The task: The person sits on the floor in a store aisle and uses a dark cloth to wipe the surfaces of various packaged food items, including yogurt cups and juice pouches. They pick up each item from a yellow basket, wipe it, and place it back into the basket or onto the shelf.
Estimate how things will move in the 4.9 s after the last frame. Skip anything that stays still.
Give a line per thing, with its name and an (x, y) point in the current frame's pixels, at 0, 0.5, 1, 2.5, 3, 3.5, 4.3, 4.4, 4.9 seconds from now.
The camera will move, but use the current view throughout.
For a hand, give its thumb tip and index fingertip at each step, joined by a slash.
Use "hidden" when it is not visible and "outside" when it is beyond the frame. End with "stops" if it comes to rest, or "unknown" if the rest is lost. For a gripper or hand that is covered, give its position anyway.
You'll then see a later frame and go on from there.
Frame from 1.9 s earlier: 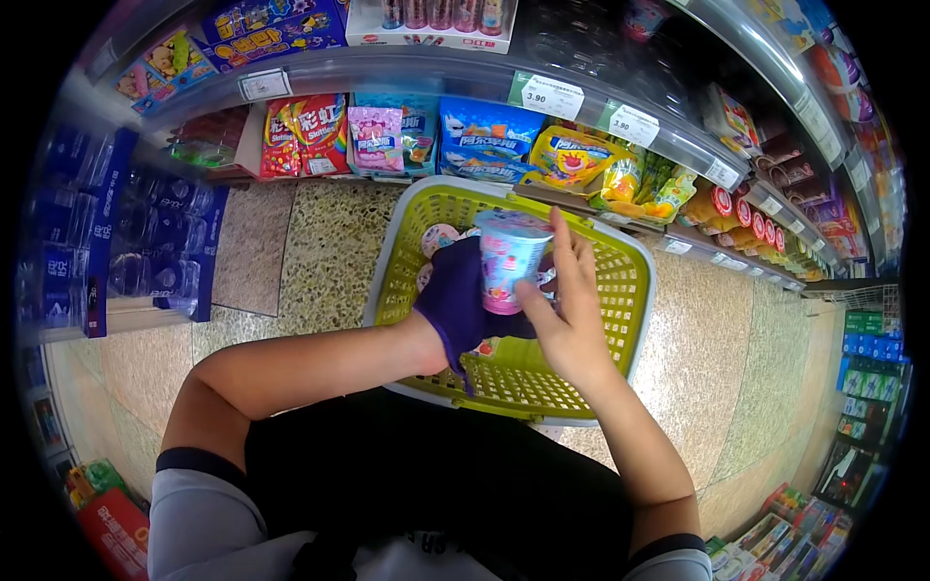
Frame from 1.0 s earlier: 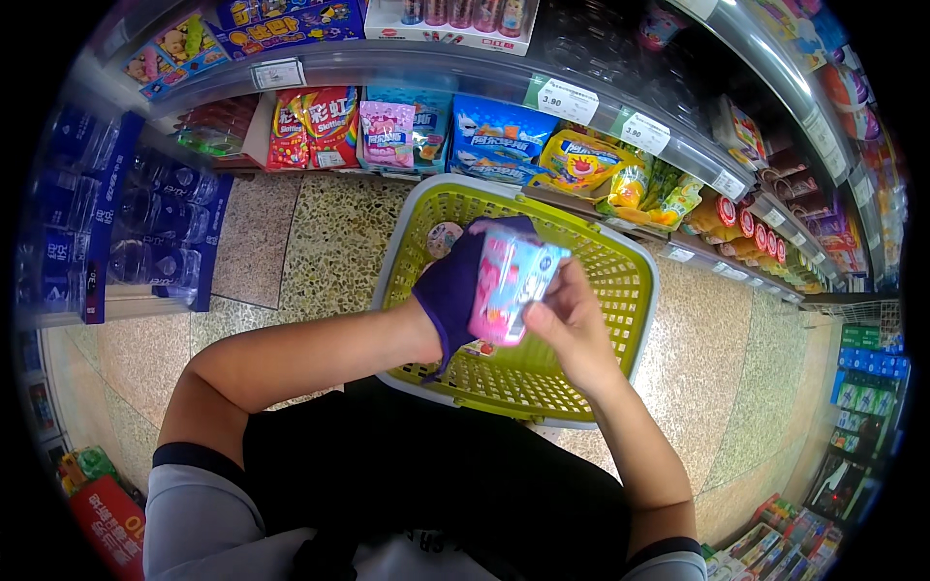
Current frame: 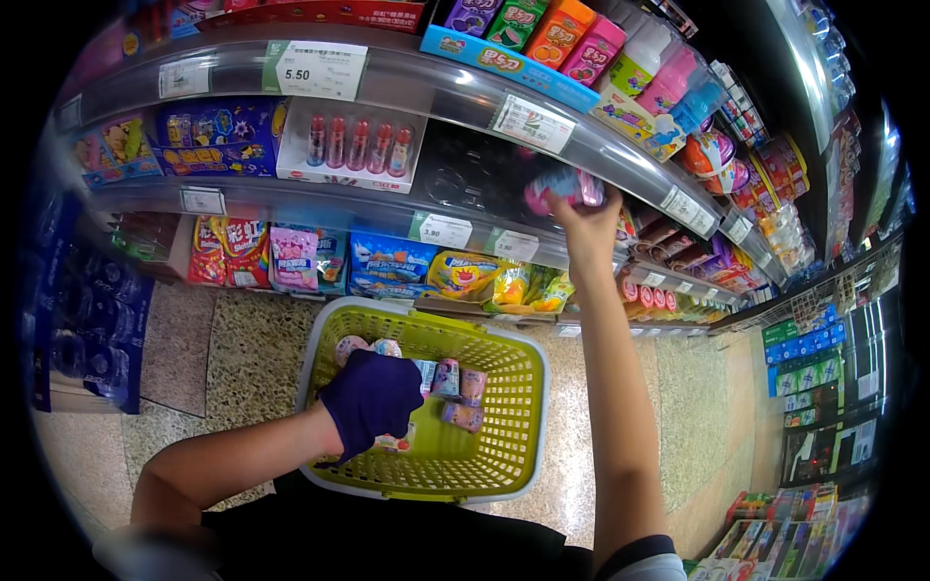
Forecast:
dark purple cloth: (372, 398) (367, 400) (372, 401) (367, 388) (421, 391) (407, 443) (410, 447) (409, 445) (398, 432)
blue cup with pink base: (562, 192) (544, 164) (554, 187) (541, 205) stops
pink and purple cup: (462, 415) (462, 415) (462, 415) (468, 396) (485, 394) (456, 430) (439, 461) (442, 453) (440, 446)
left hand: (412, 396)/(424, 387) (391, 420)/(402, 407) (391, 419)/(393, 407) (391, 386)/(411, 365) (460, 401)/(470, 366) (440, 401)/(454, 410) (426, 430)/(428, 431) (422, 419)/(424, 429) (420, 418)/(436, 437)
right hand: (556, 189)/(587, 172) (549, 170)/(562, 150) (547, 204)/(575, 163) (476, 397)/(468, 395) (466, 406)/(487, 368) (446, 456)/(468, 388) (438, 482)/(434, 439) (440, 479)/(435, 433) (450, 465)/(429, 418)

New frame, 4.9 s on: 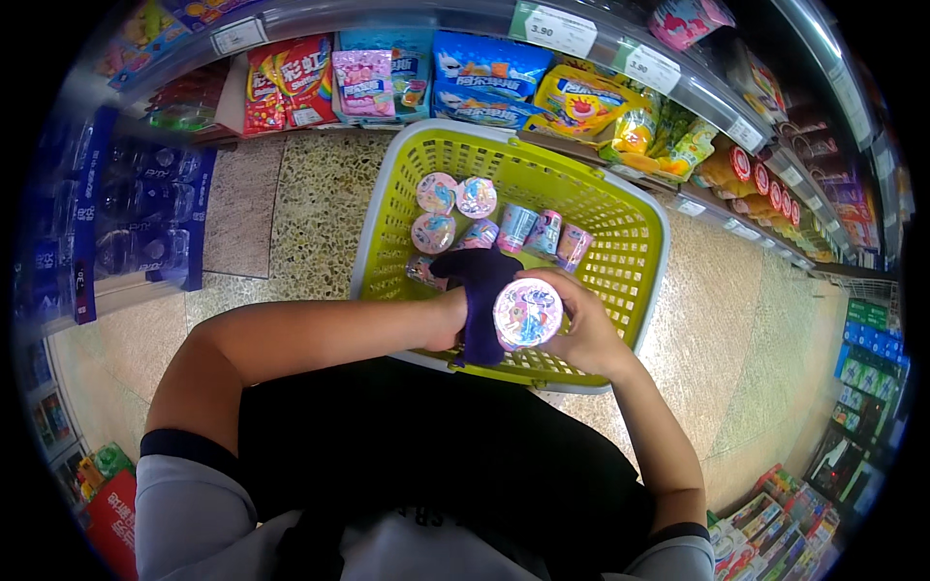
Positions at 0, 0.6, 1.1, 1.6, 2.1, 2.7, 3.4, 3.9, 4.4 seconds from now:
pink and purple cup: (527, 314) (519, 326) (596, 270) (595, 267) (596, 274) (575, 265) (577, 266) (580, 261) outside
left hand: (508, 277)/(524, 302) (509, 266)/(522, 282) (509, 275)/(495, 293) (499, 282)/(497, 288) (496, 281)/(488, 292) (491, 282)/(487, 290) (495, 283)/(489, 290) (494, 289)/(489, 290) (491, 276)/(492, 276)
right hand: (535, 341)/(521, 275) (530, 346)/(508, 290) (626, 248)/(586, 233) (624, 247)/(583, 243) (620, 254)/(589, 237) (584, 265)/(571, 245) (584, 270)/(570, 250) (589, 270)/(584, 224) outside

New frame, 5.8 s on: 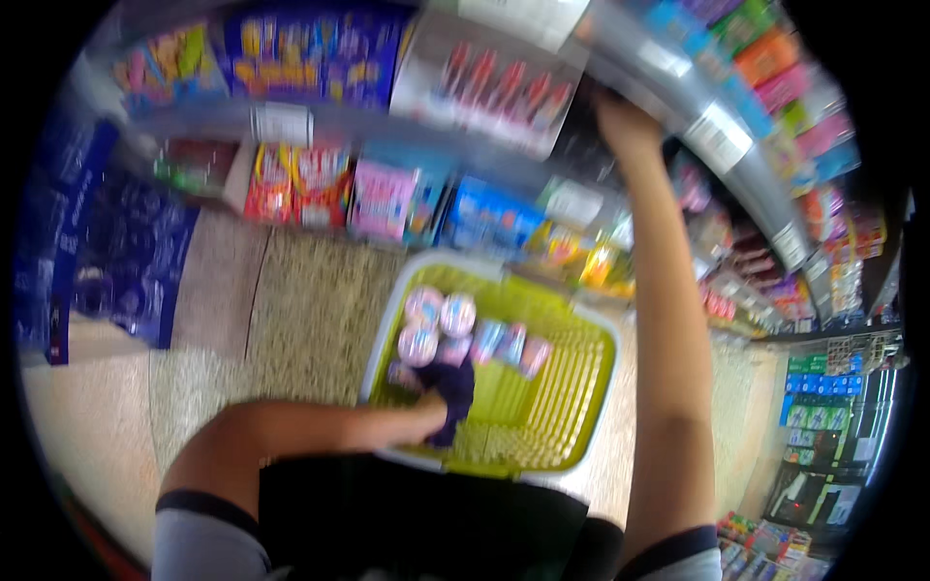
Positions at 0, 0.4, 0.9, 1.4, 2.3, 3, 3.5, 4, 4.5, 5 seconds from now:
dark purple cloth: (449, 395) (446, 394) (460, 389) (514, 359) (487, 360) (495, 355) (500, 363) (493, 368) (488, 364) (465, 366)
pink and purple cup: (533, 356) (533, 350) (530, 354) (519, 390) (523, 365) (538, 369) (539, 349) (541, 351) (591, 370) (582, 357)
left hand: (470, 399)/(464, 403) (466, 396)/(457, 389) (483, 389)/(486, 384) (526, 363)/(532, 340) (513, 338)/(531, 344) (519, 351)/(522, 349) (520, 334)/(533, 358) (514, 330)/(524, 352) (509, 341)/(520, 353) (481, 343)/(500, 353)
right hand: (593, 86)/(615, 63) (527, 350)/(541, 354) (522, 378)/(537, 359) (512, 410)/(534, 372) (550, 368)/(521, 358) (554, 363)/(542, 335) (565, 347)/(544, 327) (570, 339)/(547, 334) (634, 342)/(580, 349) (630, 340)/(574, 327)

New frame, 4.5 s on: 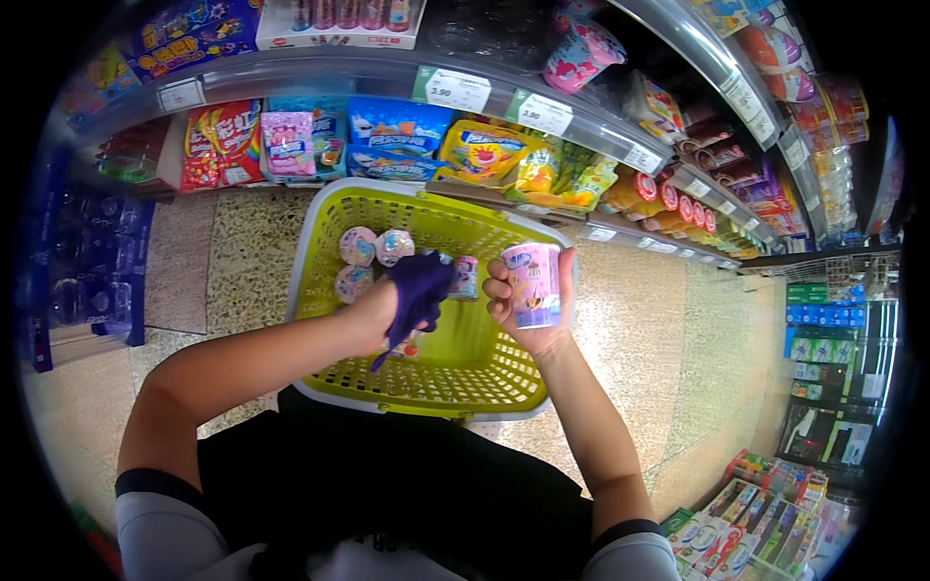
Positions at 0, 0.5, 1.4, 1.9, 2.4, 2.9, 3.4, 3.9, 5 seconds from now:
dark purple cloth: (417, 290) (393, 295) (397, 297) (409, 279) (404, 274) (417, 274) (383, 287) (395, 289) (390, 295)
pink and purple cup: (533, 285) (522, 271) (479, 287) (442, 273) (446, 272) (465, 280) (510, 39) (552, 10) outside
left hand: (435, 261)/(454, 276) (403, 266)/(433, 278) (403, 264)/(434, 272) (424, 256)/(443, 254) (418, 252)/(438, 250) (439, 270)/(441, 248) (386, 290)/(396, 274) (400, 311)/(412, 297) (407, 323)/(415, 318)
right hand: (579, 246)/(512, 258) (573, 244)/(506, 237) (502, 257)/(479, 245) (457, 278)/(474, 247) (461, 272)/(464, 242) (448, 287)/(486, 231) (498, 44)/outside outside (472, 179)/(468, 145)

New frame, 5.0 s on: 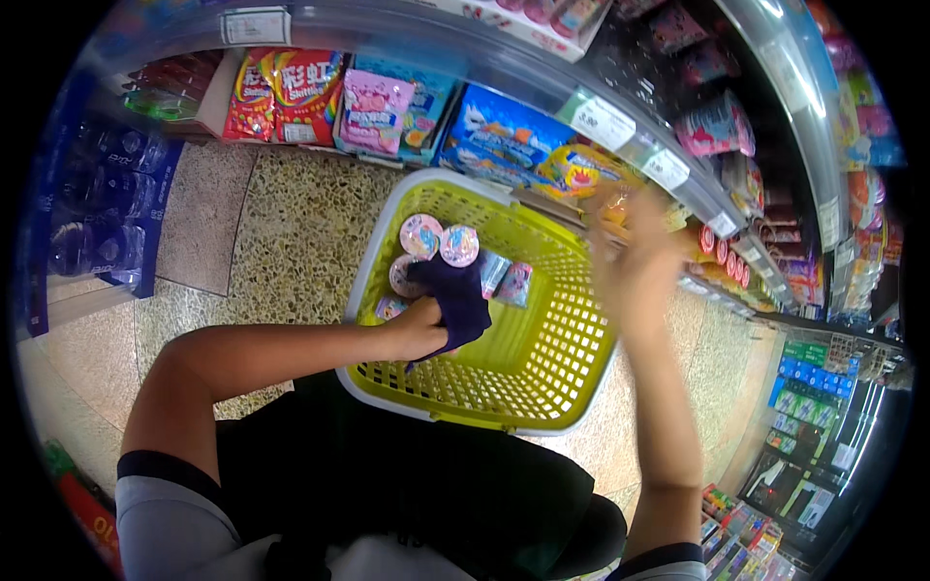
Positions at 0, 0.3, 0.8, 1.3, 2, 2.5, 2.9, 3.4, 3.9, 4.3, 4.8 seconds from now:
dark purple cloth: (456, 299) (484, 394) (525, 350) (516, 350) (544, 337) (536, 384) (542, 366) (540, 379) (556, 348) (545, 364) (533, 364)
pink and purple cup: (407, 276) (407, 276) (407, 276) (422, 284) (532, 354) (536, 358) (533, 322) (558, 353) (688, 89) (646, 52) (647, 60)
left hand: (471, 332)/(476, 326) (484, 439)/(493, 430) (404, 278)/(407, 251) (412, 306)/(420, 256) (514, 364)/(552, 311) (534, 356)/(545, 318) (539, 333)/(532, 286) (552, 370)/(573, 314) (667, 115)/(709, 60) (632, 54)/(679, 28) (632, 67)/(671, 37)
right hand: (593, 221)/(603, 188) (504, 426)/(490, 386) (555, 371)/(556, 373) (543, 363)/(539, 365) (543, 326)/(554, 319) (560, 334)/(522, 321) (553, 341)/(547, 324) (575, 341)/(550, 322) (578, 335)/(565, 327) (565, 346)/(552, 341) (554, 346)/(543, 343)

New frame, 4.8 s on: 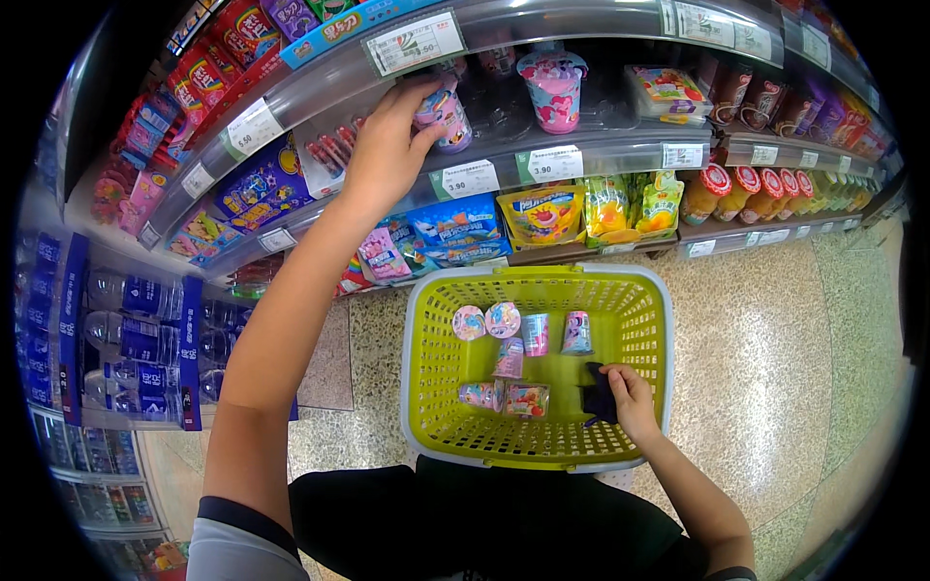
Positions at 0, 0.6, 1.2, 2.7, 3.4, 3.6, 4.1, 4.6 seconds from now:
dark purple cloth: (599, 397) (599, 395) (593, 401) (593, 395) (614, 367) (596, 365) (620, 360) (628, 371)
blue cup with pink base: (577, 333) (577, 333) (577, 333) (581, 327) (581, 356) (579, 359) (586, 343) (611, 351)
left hand: (441, 129)/(440, 82) (470, 345)/(474, 317) (521, 366)/(492, 352) (572, 345)/(595, 338) (581, 380)/(573, 333) (595, 388)/(584, 338) (599, 357)/(584, 322) (596, 336)/(602, 333)
right hand: (611, 372)/(605, 374) (609, 397)/(621, 364) (595, 404)/(597, 388) (585, 411)/(589, 392) (611, 367)/(618, 346) (585, 381)/(580, 352) (640, 330)/(620, 325) (637, 344)/(612, 339)

